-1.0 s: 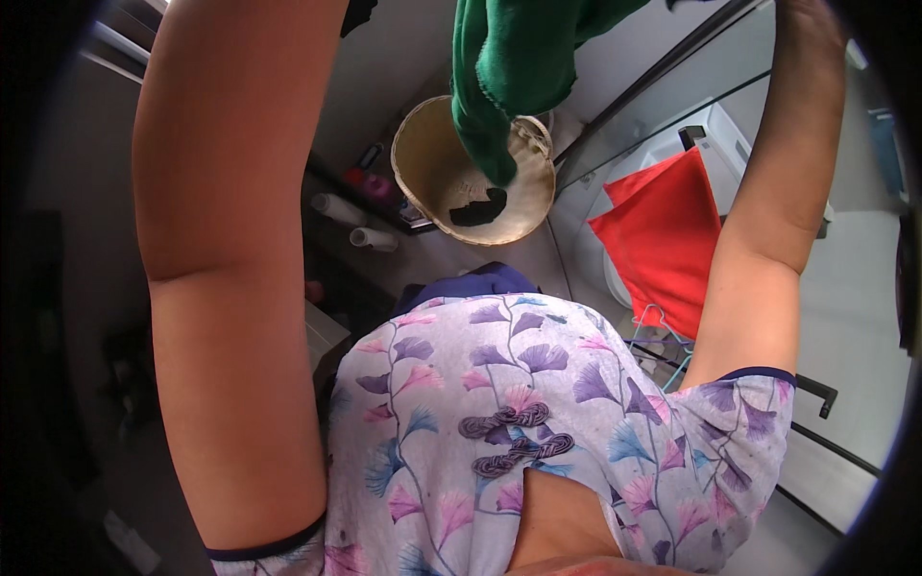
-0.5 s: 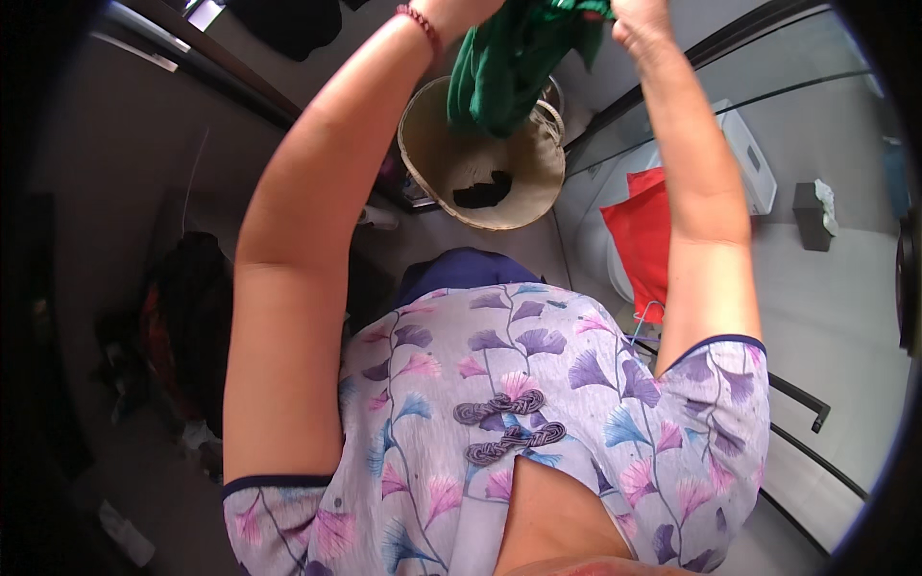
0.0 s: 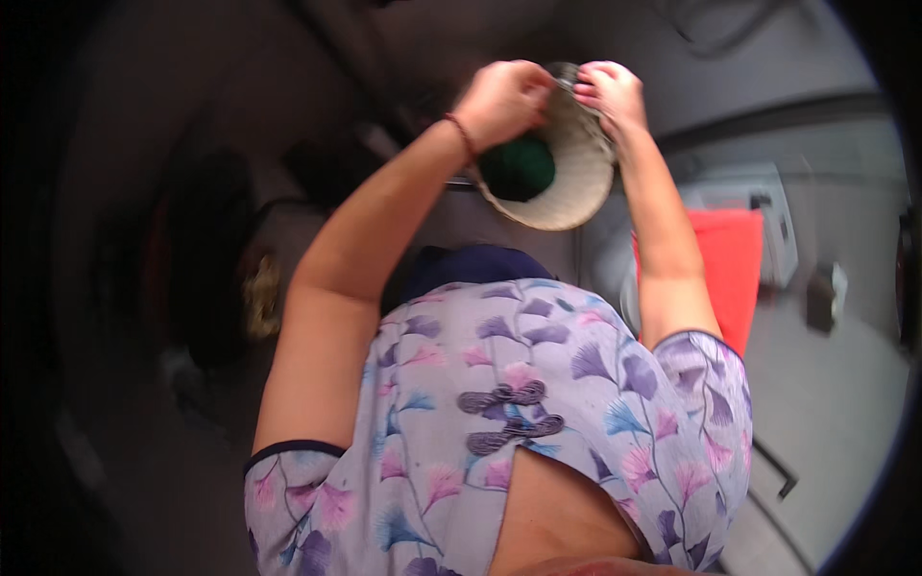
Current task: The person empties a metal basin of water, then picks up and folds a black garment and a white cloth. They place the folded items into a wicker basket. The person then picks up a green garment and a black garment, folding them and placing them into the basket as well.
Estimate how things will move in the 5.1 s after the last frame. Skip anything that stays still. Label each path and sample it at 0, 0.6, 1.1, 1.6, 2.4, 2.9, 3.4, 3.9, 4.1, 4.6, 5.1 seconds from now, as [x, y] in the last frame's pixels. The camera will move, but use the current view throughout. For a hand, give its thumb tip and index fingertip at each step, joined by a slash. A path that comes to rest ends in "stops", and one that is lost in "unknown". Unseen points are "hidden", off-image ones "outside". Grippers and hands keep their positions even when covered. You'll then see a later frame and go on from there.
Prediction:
black garment: [213, 252] [213, 252] [201, 269] [157, 350] [434, 231] [580, 173] [555, 205] [577, 225] [577, 206] [643, 85] [616, 123]
left hand: [543, 94]/[552, 87] [228, 287]/[196, 274] [228, 321]/[199, 307] [62, 354]/[49, 352] [188, 202]/[174, 155] [492, 209]/[509, 170] [557, 194]/[568, 179] [549, 240]/[551, 216] [564, 205]/[566, 180] [480, 30]/outside [570, 48]/[583, 26]
right hand: [590, 70]/[584, 69] [279, 212]/[246, 187] [199, 210]/[188, 206] [111, 306]/[43, 262] [665, 109]/[593, 46] [743, 125]/[723, 90] [639, 97]/[620, 64] [552, 144]/[526, 142] [551, 134]/[547, 128] [815, 118]/[814, 105] [709, 105]/[703, 98]

